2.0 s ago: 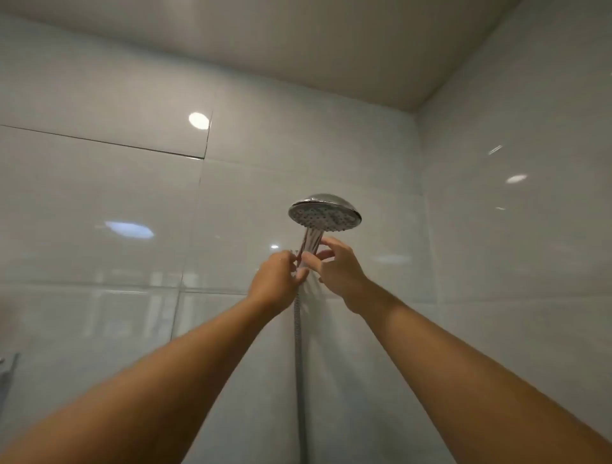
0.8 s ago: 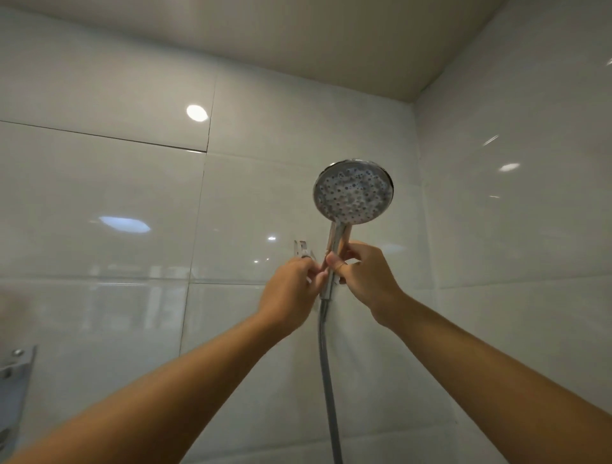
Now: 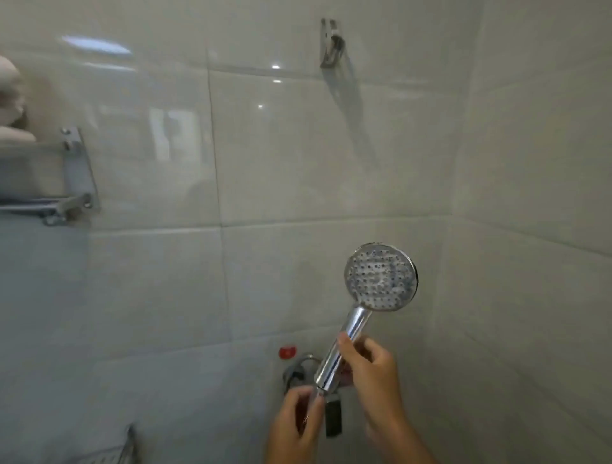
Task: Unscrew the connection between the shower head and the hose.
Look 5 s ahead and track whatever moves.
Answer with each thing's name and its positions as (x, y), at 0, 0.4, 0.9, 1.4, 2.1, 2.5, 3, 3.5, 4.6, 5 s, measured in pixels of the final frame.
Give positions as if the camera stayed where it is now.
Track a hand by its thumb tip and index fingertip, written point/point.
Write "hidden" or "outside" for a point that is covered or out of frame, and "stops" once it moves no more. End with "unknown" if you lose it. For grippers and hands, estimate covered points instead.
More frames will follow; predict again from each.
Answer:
chrome shower head: (377, 284) (391, 448) outside outside outside outside outside outside outside outside
gray shower hose: (310, 407) outside outside outside outside outside outside outside stops
left hand: (321, 405)/(324, 397) outside outside outside outside outside outside outside outside outside
right hand: (337, 338)/(338, 356) outside outside outside outside outside outside outside stops

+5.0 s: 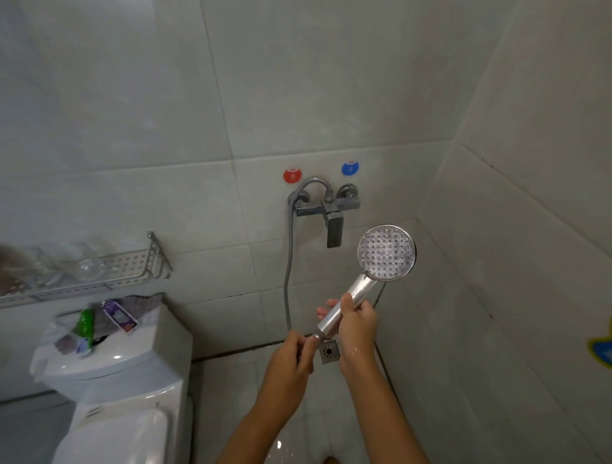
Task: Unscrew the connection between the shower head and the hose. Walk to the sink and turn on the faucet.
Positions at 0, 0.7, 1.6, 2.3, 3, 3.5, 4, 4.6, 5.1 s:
chrome shower head: (382, 259) (382, 262) (383, 264) (390, 286) (321, 375) (290, 396) (280, 416) (237, 402) (116, 453)
gray shower hose: (286, 287) (288, 289) (288, 290) (286, 289) (284, 308) (281, 341) (284, 353) (270, 321) (270, 321)
left hand: (315, 341)/(315, 353) (318, 346)/(318, 355) (327, 357)/(322, 357) (302, 371)/(306, 372) (268, 412)/(266, 408) (263, 432)/(259, 432) (266, 456)/(263, 453) outside/(239, 461) outside
right hand: (347, 296)/(341, 295) (348, 299)/(342, 297) (350, 302)/(345, 300) (358, 320)/(350, 323) (319, 409)/(314, 418) (294, 422)/(294, 429) (287, 440)/(287, 446) (248, 436)/(244, 439) outside

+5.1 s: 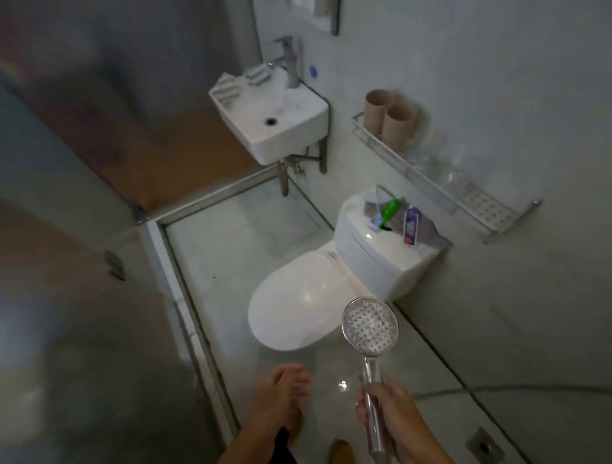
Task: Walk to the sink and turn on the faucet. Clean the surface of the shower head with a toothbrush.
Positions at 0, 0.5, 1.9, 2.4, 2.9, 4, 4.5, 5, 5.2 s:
chrome shower head: (370, 334) (280, 297) (161, 101) (210, 85) (239, 63) (264, 80) stops
left hand: (295, 374)/(304, 375) (196, 373)/(206, 370) (130, 127)/(135, 126) (203, 97)/(205, 104) (230, 71)/(230, 78) (254, 84)/(253, 90) stops
right hand: (364, 391)/(359, 395) (278, 342)/(280, 356) (157, 119)/(159, 127) (204, 102)/(197, 108) (251, 65)/(243, 67) (281, 36)/(273, 42) (282, 38)/(273, 39) (293, 53)/(281, 61) (284, 116)/(277, 121)

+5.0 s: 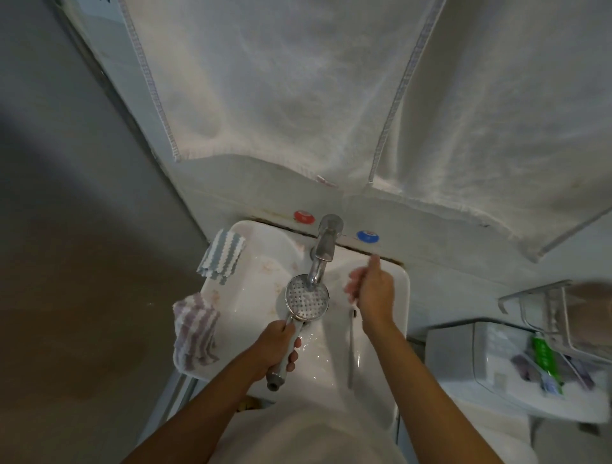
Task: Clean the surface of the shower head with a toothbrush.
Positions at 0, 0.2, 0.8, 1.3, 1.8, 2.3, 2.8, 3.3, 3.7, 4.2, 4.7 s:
chrome shower head: (305, 303) (304, 302) (313, 298) stops
white toothbrush: (352, 346) (352, 346) (352, 338) (351, 337) (357, 315) (330, 311) (328, 311) (335, 308) (329, 317) (329, 312) (333, 301)
left hand: (295, 324)/(302, 334) (294, 323)/(300, 334) (301, 319)/(305, 329) (302, 323)/(305, 334) (302, 321)/(301, 331) (303, 322)/(304, 330) (304, 324)/(306, 332) (308, 318)/(307, 329) (311, 317)/(311, 325) (310, 318)/(309, 327) (305, 323)/(304, 331)
right hand: (375, 259)/(350, 278) (365, 332)/(359, 346) (354, 354)/(354, 357) (352, 357)/(356, 358) (365, 334)/(355, 343) (338, 315)/(339, 330) (337, 317)/(340, 333) (343, 316)/(345, 332) (339, 324)/(344, 341) (341, 320)/(344, 336) (342, 309)/(345, 327)

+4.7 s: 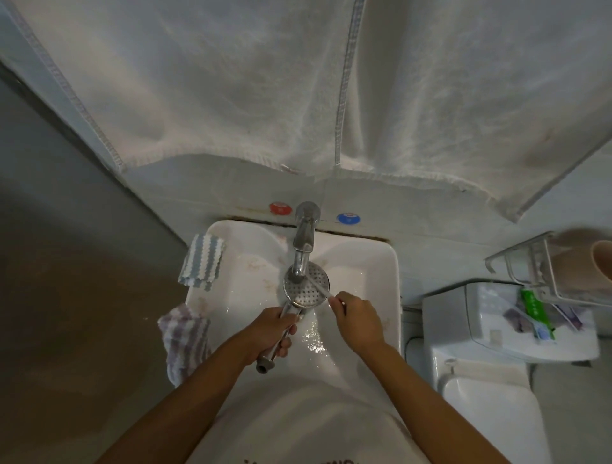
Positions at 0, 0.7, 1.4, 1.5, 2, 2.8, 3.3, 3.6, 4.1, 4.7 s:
chrome shower head: (305, 290) (296, 292) (293, 293) (293, 293) (294, 289) (297, 280) (297, 277) (300, 277) (299, 278) (304, 275)
left hand: (297, 317)/(297, 325) (288, 319)/(291, 326) (286, 321)/(289, 327) (285, 322)/(289, 326) (288, 317)/(291, 322) (296, 306)/(301, 311) (295, 303)/(304, 302) (296, 305)/(305, 303) (295, 304)/(304, 310) (299, 302)/(309, 304)

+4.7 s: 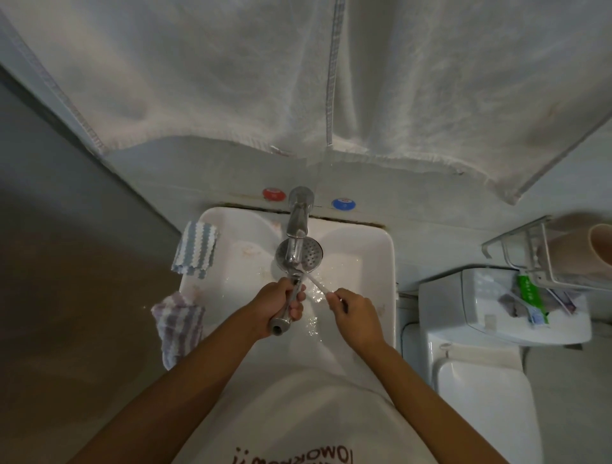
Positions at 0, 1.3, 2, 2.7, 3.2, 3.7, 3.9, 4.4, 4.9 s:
chrome shower head: (298, 262) (298, 265) (271, 272) (279, 274) (280, 280) (289, 286) (292, 288) (297, 288) (292, 283)
white toothbrush: (318, 284) (314, 290) (310, 288) (306, 291) (319, 290) (313, 291) (319, 281) (322, 279) (313, 288)
left hand: (294, 288)/(303, 291) (294, 294)/(306, 292) (272, 297)/(283, 298) (281, 296)/(290, 306) (280, 304)/(285, 314) (283, 312)/(287, 322) (284, 311)/(287, 321) (286, 309)/(286, 319) (284, 306)/(285, 316)

